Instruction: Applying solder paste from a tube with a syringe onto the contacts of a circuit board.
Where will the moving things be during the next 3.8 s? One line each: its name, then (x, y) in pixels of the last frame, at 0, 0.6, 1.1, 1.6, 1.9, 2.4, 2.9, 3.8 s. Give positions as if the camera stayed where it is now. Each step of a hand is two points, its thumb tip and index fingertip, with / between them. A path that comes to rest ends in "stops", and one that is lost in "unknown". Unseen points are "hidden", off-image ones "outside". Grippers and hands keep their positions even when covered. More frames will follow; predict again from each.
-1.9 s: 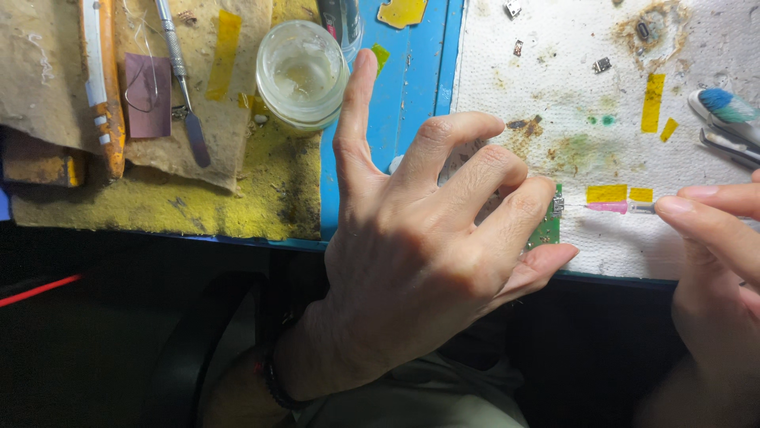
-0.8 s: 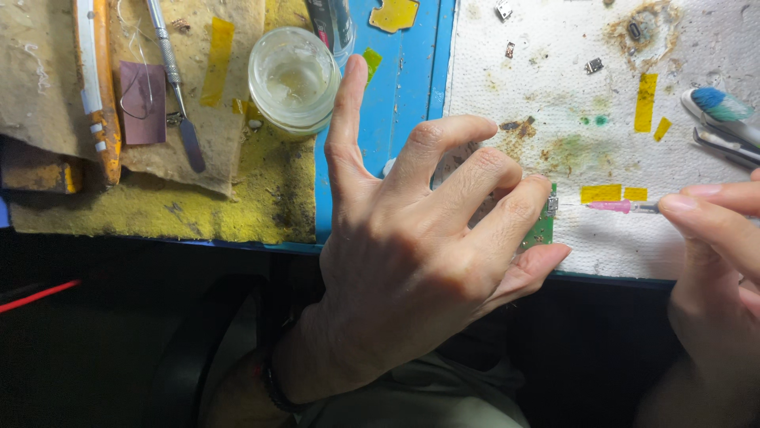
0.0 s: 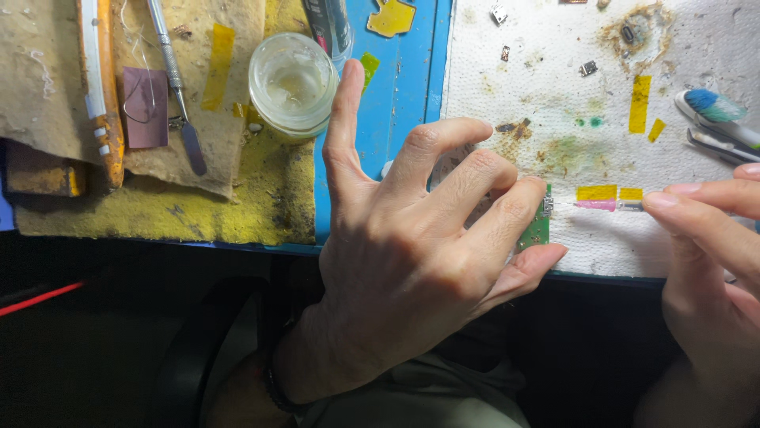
syringe with pink needle hub: (659, 207) (713, 166) (685, 178) stops
left hand: (565, 214)/(517, 188) (562, 235)/(536, 189) (549, 242)/(547, 196) (561, 241)/(541, 194) (551, 236)/(542, 189) (547, 222)/(541, 179) (537, 234)/(542, 187) (526, 223)/(550, 184)
right hand: (687, 208)/(657, 209) (718, 165)/(724, 157) outside (697, 184)/(726, 172) (691, 192)/(712, 173) (707, 184)/(713, 167) (729, 178)/(733, 165) (577, 188)/(589, 181)

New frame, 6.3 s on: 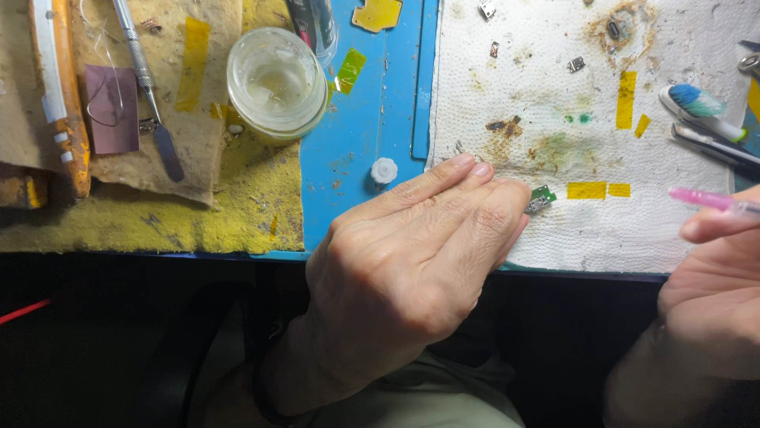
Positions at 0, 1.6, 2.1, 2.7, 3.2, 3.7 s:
green circuit board: (537, 199) (537, 190) (554, 204) (578, 224) (564, 218) (562, 217)
syringe with pink needle hub: (748, 209) (659, 240) (669, 215) (681, 186) (675, 164) (675, 164)
left hand: (509, 203)/(518, 205) (510, 199)/(520, 197) (535, 216)/(533, 209) (565, 248)/(547, 224) (562, 249)/(552, 221) (559, 247)/(554, 223)
right hand: outside/(736, 195) (608, 200)/(618, 239) unknown

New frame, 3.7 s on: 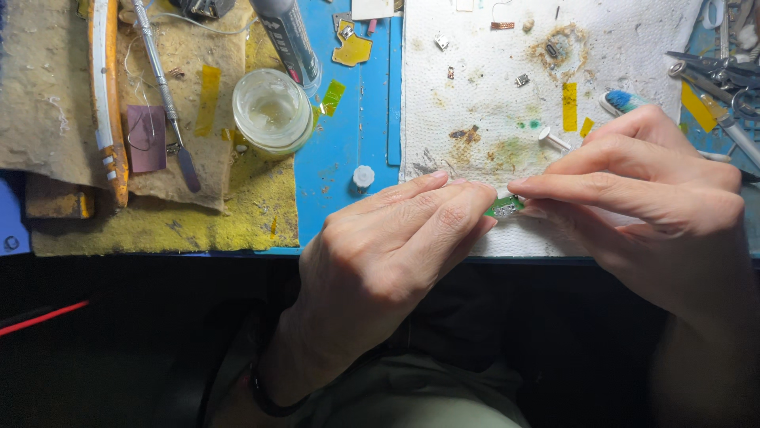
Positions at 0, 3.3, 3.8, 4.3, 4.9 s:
green circuit board: (502, 204) (474, 170) (482, 168) (492, 179) (491, 182)
soldering iron: hidden hidden hidden (686, 189) (669, 220)
left hand: (487, 223)/(488, 207) (461, 183)/(467, 175) (471, 183)/(471, 173) (482, 197)/(474, 179) (488, 202)/(478, 179)

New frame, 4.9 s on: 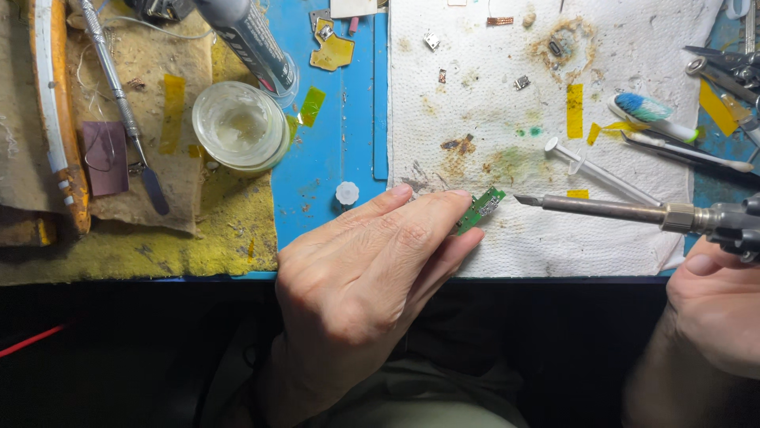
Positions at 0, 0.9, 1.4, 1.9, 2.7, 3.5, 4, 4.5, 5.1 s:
soldering iron: (677, 218) (685, 220) (686, 217) (693, 218) (684, 216) (677, 214) stops
right hand: (720, 255)/(736, 253) (745, 254)/(750, 262) (745, 260)/(747, 269) (746, 261)/(747, 270) (725, 258)/(744, 276) (726, 258)/(746, 264) (738, 257)/(747, 262) stops

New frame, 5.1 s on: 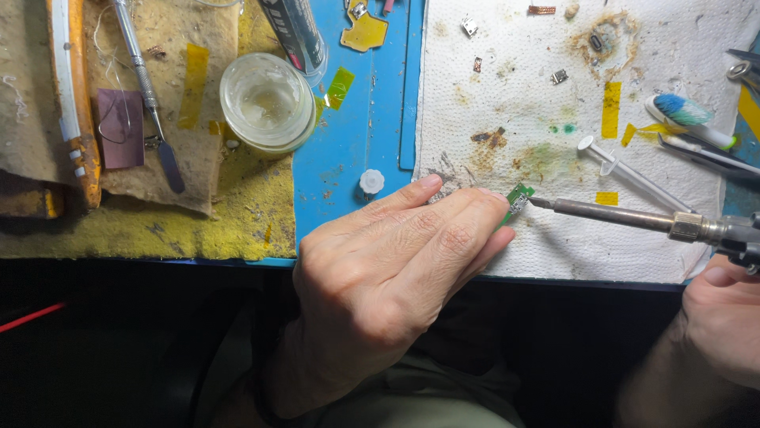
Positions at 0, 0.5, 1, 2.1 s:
right hand: (746, 275)/(756, 276) (753, 280)/outside outside (755, 283)/outside

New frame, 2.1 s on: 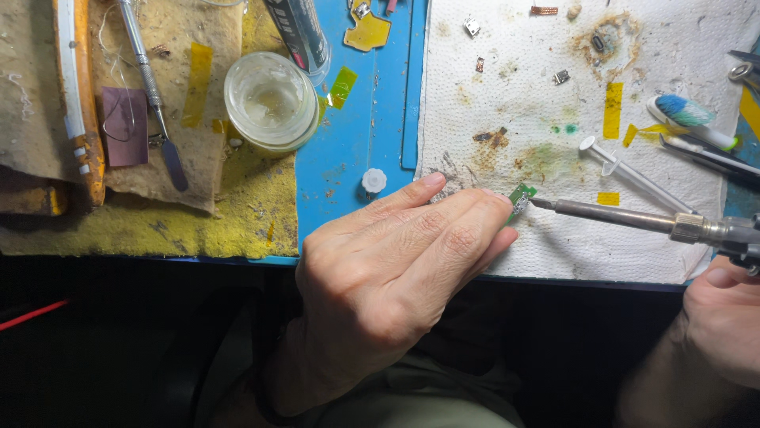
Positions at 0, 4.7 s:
right hand: (757, 286)/outside outside

